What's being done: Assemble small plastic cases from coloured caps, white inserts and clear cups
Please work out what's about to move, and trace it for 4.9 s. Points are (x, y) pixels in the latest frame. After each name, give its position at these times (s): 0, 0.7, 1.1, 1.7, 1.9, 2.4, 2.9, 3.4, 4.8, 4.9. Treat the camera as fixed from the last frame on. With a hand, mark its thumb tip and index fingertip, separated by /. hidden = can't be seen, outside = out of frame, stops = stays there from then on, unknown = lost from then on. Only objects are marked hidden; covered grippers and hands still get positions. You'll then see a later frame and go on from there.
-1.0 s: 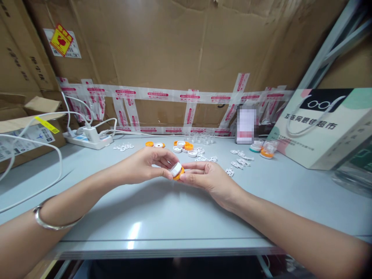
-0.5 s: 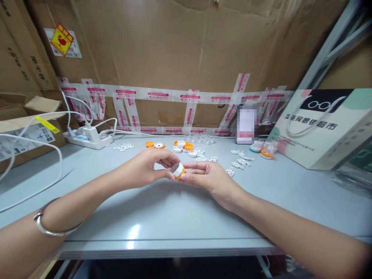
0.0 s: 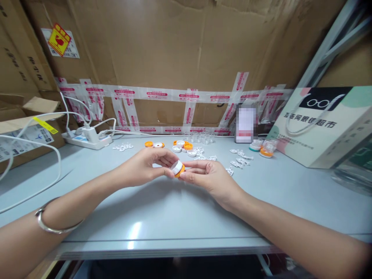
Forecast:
small plastic case with orange cap, white insert and clear cup: (178, 168) (179, 168) (179, 169) (179, 171) (179, 171) (180, 169) (183, 167) (186, 165) (181, 162) (181, 163)
left hand: (174, 174)/(179, 165) (175, 174)/(181, 165) (175, 175)/(180, 165) (176, 178)/(178, 171) (175, 176)/(178, 172) (174, 174)/(178, 172) (183, 177)/(188, 163) (180, 170)/(190, 156) (178, 168)/(185, 157) (178, 169)/(186, 159)
right hand: (181, 175)/(177, 165) (182, 174)/(178, 167) (181, 175)/(177, 165) (180, 178)/(177, 165) (181, 176)/(179, 165) (183, 174)/(178, 164) (185, 164)/(181, 165) stops

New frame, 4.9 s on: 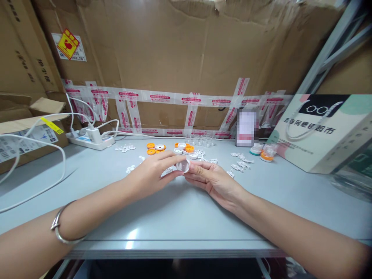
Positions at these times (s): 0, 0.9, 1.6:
left hand: (181, 171)/(189, 161) (180, 161)/(179, 157) (178, 164)/(185, 159)

